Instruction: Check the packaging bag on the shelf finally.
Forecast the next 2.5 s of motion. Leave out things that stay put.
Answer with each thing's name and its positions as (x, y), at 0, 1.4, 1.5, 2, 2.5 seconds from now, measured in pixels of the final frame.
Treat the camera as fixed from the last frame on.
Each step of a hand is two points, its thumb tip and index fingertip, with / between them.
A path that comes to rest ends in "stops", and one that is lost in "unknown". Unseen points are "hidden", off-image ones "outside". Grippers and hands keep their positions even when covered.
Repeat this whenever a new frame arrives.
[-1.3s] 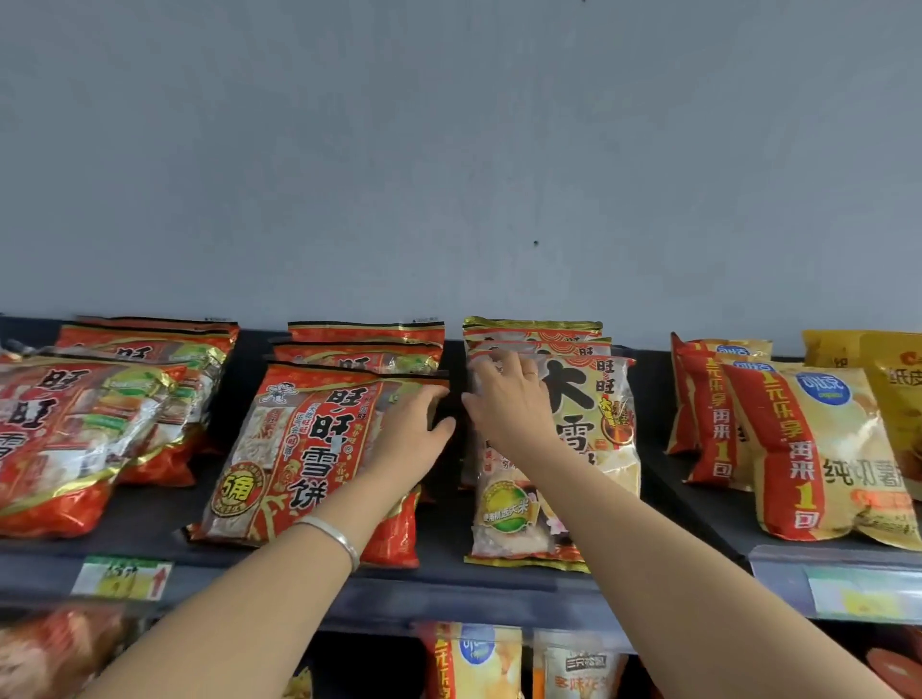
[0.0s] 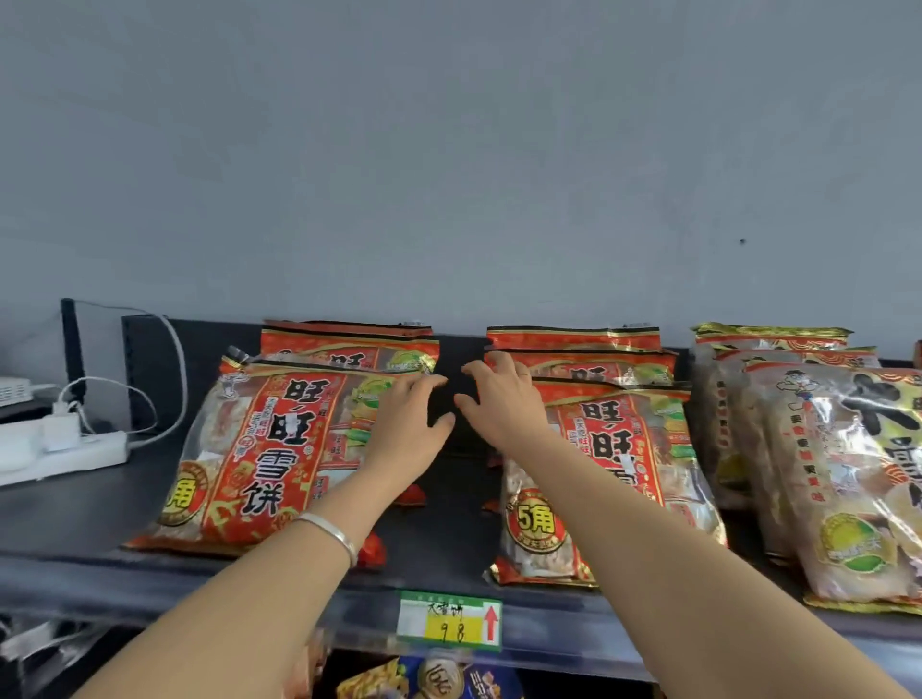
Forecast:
left hand: (452, 406)/(443, 367) (366, 414)/(344, 381) (373, 428)/(358, 389) (409, 472)/(413, 417) (497, 447)/(490, 414)
right hand: (458, 391)/(467, 360) (403, 376)/(414, 343) (424, 380)/(434, 348) (509, 467)/(491, 419) (529, 440)/(533, 395)

